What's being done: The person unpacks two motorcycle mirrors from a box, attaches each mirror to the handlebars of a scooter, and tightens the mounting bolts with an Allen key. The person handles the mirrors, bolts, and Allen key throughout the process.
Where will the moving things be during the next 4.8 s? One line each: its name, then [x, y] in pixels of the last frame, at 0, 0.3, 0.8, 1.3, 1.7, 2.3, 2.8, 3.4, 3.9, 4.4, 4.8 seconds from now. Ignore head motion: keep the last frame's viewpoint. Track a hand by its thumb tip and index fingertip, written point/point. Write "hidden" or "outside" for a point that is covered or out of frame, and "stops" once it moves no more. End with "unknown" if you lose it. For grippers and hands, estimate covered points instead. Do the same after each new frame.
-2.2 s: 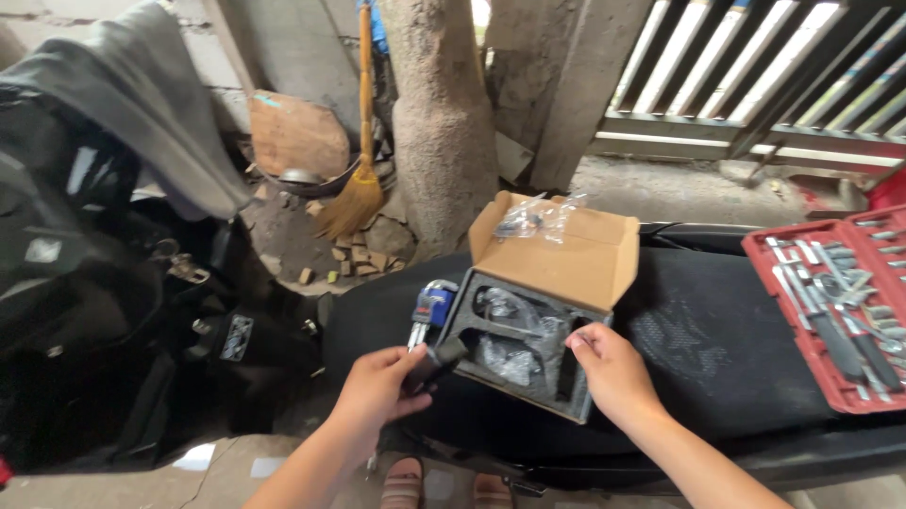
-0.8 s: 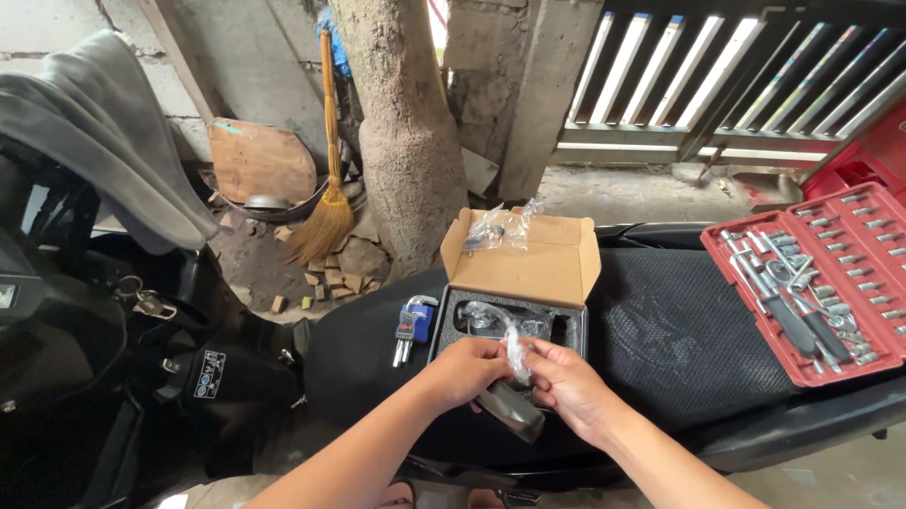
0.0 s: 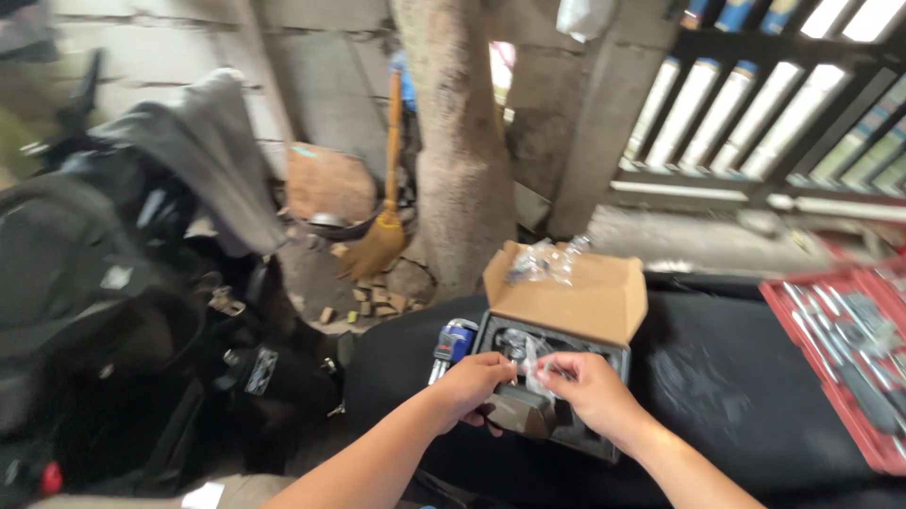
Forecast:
black motorcycle mirror head: [517, 414] [504, 405] [521, 393] [467, 362] [346, 274] [236, 103] [205, 82] [159, 39] [143, 47] [158, 53] [160, 50]
clear plastic mirror wrap: [529, 358] [512, 349] [522, 367] [532, 386] [532, 386] hidden hidden hidden hidden hidden hidden
silver Allen key: hidden hidden hidden [516, 322] [431, 257] [254, 122] [237, 95] hidden hidden [256, 98] outside
left hand: [516, 367]/[516, 383] [491, 370]/[500, 386] [510, 361]/[520, 382] [446, 347]/[485, 359] [320, 275]/[371, 273] [213, 104]/[232, 126] outside/[33, 93] [100, 95]/[124, 83] [122, 61]/[154, 85] [133, 63]/[153, 93] [136, 61]/[156, 92]
right hand: [538, 375]/[530, 371] [531, 379]/[532, 368] [517, 364]/[504, 358] [507, 332]/[503, 334] [425, 257]/[418, 265] [226, 76]/[249, 122] [213, 49]/[231, 97] [146, 14]/[177, 51] [128, 26]/[171, 55] [245, 101]/[247, 108] [209, 9]/[221, 25]

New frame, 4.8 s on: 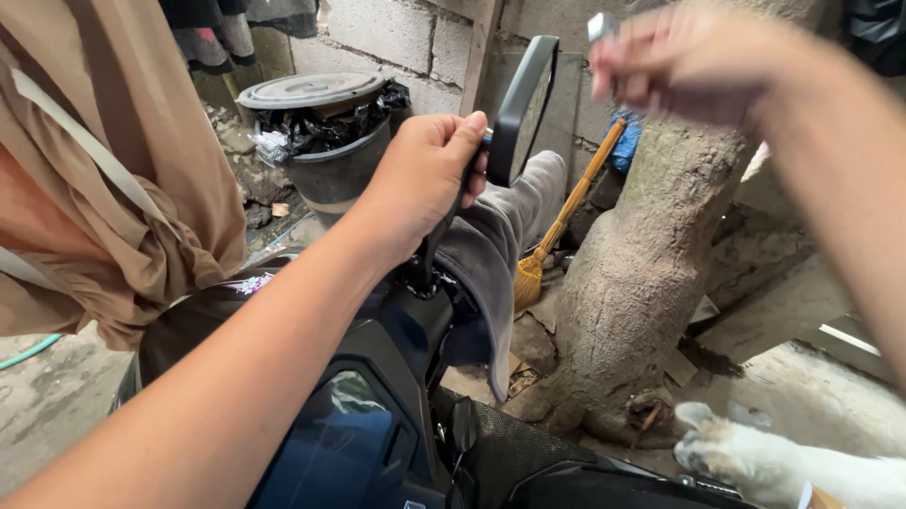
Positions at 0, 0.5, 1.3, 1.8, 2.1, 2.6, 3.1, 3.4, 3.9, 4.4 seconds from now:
black motorcycle mirror head: [522, 110] [528, 121] [521, 136] [524, 133] [523, 133] [533, 119] [527, 115] [525, 116] [521, 114] [512, 106]
silver Allen key: [600, 28] [454, 99] [456, 108] [466, 84] [426, 68] outside [503, 50] [489, 80] [510, 33] outside
left hand: [481, 115]/[486, 163] [491, 120]/[493, 163] [491, 123]/[495, 160] [494, 123]/[495, 159] [490, 122]/[492, 160] [494, 124]/[497, 148] [487, 121]/[493, 146] [481, 124]/[487, 149] [479, 123]/[482, 150] [471, 113]/[472, 138]
right hand: [603, 60]/[602, 84] [473, 109]/[469, 118] [471, 125]/[467, 110] [462, 101]/[474, 104] [430, 70]/[472, 113] [473, 3]/[487, 40] [509, 49]/[487, 35] [499, 71]/[482, 72] [516, 29]/[501, 20] outside/[899, 201]

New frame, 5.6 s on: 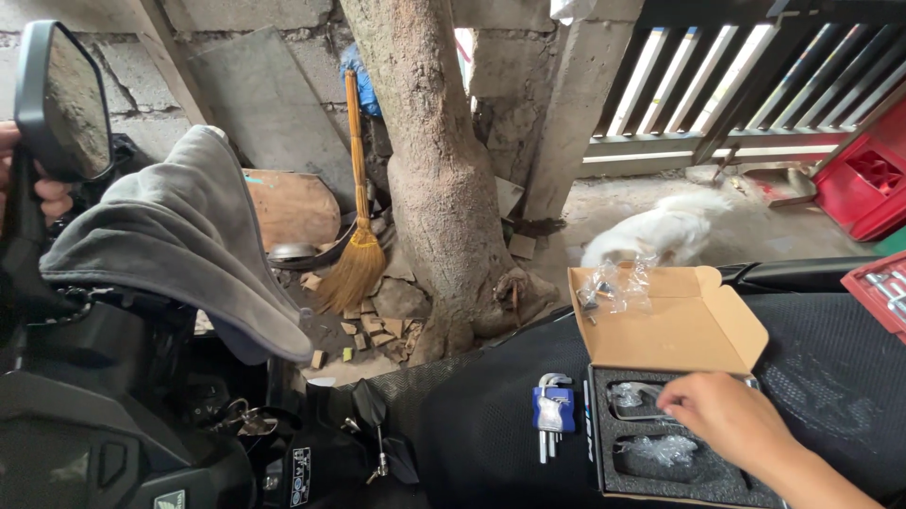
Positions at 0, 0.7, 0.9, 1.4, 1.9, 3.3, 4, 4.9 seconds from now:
black motorcycle mirror head: [65, 100] [65, 103] [66, 102] [83, 105] [85, 106] [85, 108] [103, 116] [119, 107]
long silver Allen key: hidden hidden hidden [581, 309] [581, 304] [524, 177] [82, 29] [125, 90]
small clear plastic hardware bag: [616, 288] [616, 288] [599, 288] [610, 302] [677, 285] hidden hidden hidden
left hand: [40, 143]/[63, 176] [18, 129]/[34, 143] [23, 134]/[37, 152] [38, 127]/[59, 146] [46, 129]/[63, 148] [42, 128]/[66, 147] [66, 139]/[96, 159] [80, 130]/[112, 151]
right hand: [668, 413]/[666, 405] [649, 394]/[650, 393] [621, 291]/[594, 268] [613, 304]/[612, 300] [599, 314]/[599, 310] [560, 201]/[533, 206] [83, 26]/[63, 21] [90, 33]/[89, 44]

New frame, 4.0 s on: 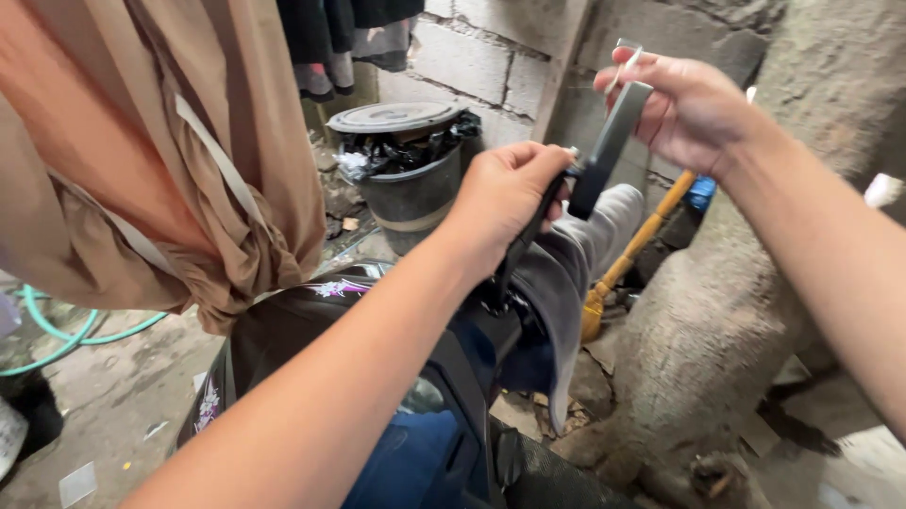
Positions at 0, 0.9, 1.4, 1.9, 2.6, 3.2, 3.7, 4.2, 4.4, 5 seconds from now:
black motorcycle mirror head: [609, 148] [628, 149] [625, 149] [623, 150] [624, 150] [620, 155] stops
long silver Allen key: [623, 66] [605, 121] [599, 122] [605, 119] [607, 118] [598, 117] [601, 119] [607, 116] [602, 121] [593, 123]
left hand: [569, 151]/[570, 174] [586, 150]/[589, 176] [582, 149]/[587, 172] [581, 151]/[584, 176] [583, 149]/[585, 180] [584, 149]/[583, 181] [588, 154]/[585, 184] [588, 158]/[584, 182] [588, 157]/[584, 184] [584, 155]/[580, 189]
right hand: [633, 67]/[620, 56] [633, 75]/[617, 79] [622, 83]/[610, 91] [624, 82]/[611, 94] [628, 77]/[609, 69] [616, 92]/[600, 86] [624, 76]/[623, 80] [639, 65]/[629, 83] [601, 75]/[617, 91] [607, 103]/[596, 100]

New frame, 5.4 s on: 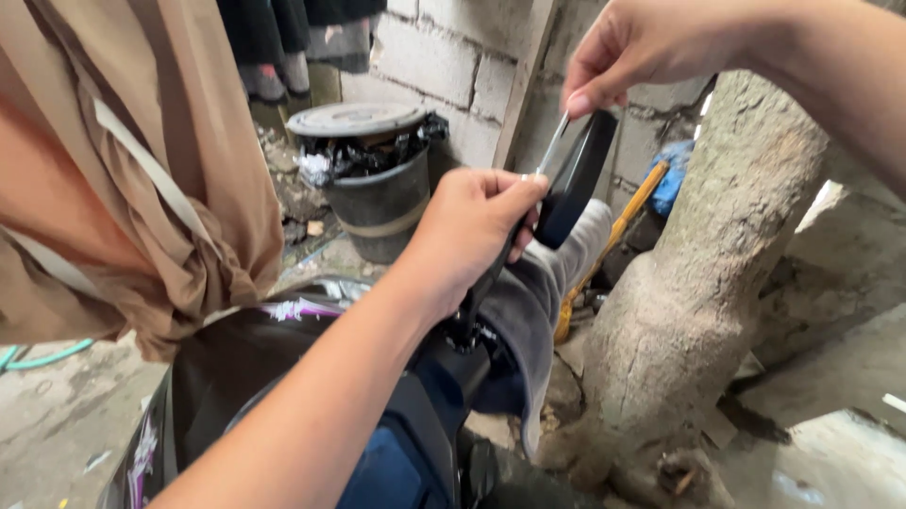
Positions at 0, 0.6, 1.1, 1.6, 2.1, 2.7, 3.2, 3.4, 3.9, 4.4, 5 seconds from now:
black motorcycle mirror head: [576, 178] [578, 180] [581, 190] [577, 188] [584, 183] [569, 209] [576, 200] [575, 196] [575, 196] [574, 193] [575, 189]
long silver Allen key: [553, 143] [558, 132] [551, 148] [551, 149] [556, 150] [563, 157] [548, 164] [555, 162] [555, 166] [558, 156] [560, 160]
left hand: [544, 177]/[542, 214] [544, 180]/[542, 214] [547, 185]/[542, 220] [542, 185]/[541, 211] [546, 184]/[544, 217] [540, 202]/[537, 220] [542, 203]/[536, 221] [540, 203]/[536, 222] [543, 208]/[536, 223] [543, 204]/[540, 214] [558, 200]/[543, 212]
right hand: [572, 106]/[585, 114] [597, 91]/[569, 94] [550, 116]/[545, 102] [570, 117]/[557, 129] [568, 116]/[581, 114] [597, 98]/[576, 119] [543, 121]/[551, 133] [584, 128]/[559, 133] [568, 118]/[577, 116] [566, 100]/[567, 114] [587, 131]/[555, 124]

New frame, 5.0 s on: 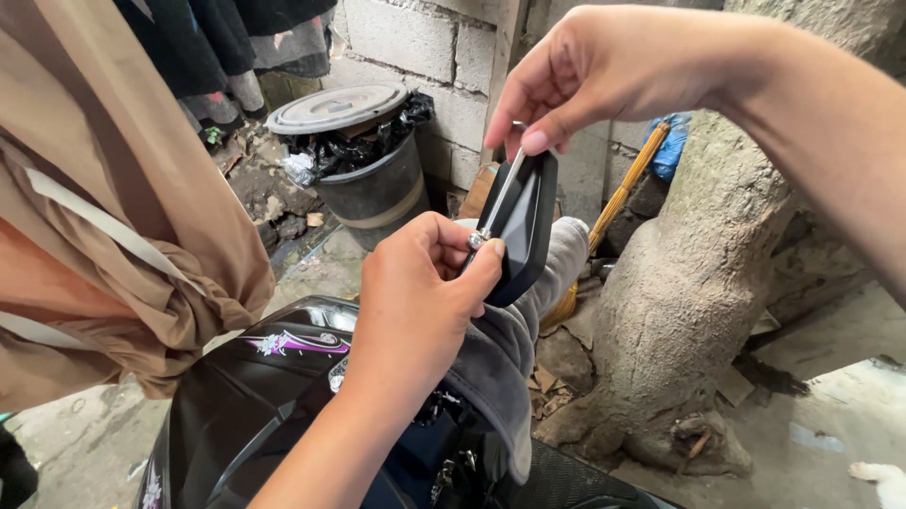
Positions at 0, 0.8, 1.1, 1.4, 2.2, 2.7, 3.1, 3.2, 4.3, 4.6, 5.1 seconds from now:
right hand: [530, 152]/[495, 143] [530, 156]/[522, 148] [518, 160]/[509, 152] [505, 156]/[489, 100] [534, 143]/[517, 144] [489, 144]/[491, 158] [523, 144]/[512, 169] [516, 145]/[513, 170] [518, 118]/[520, 136] [507, 118]/[504, 130] [538, 149]/[512, 153]

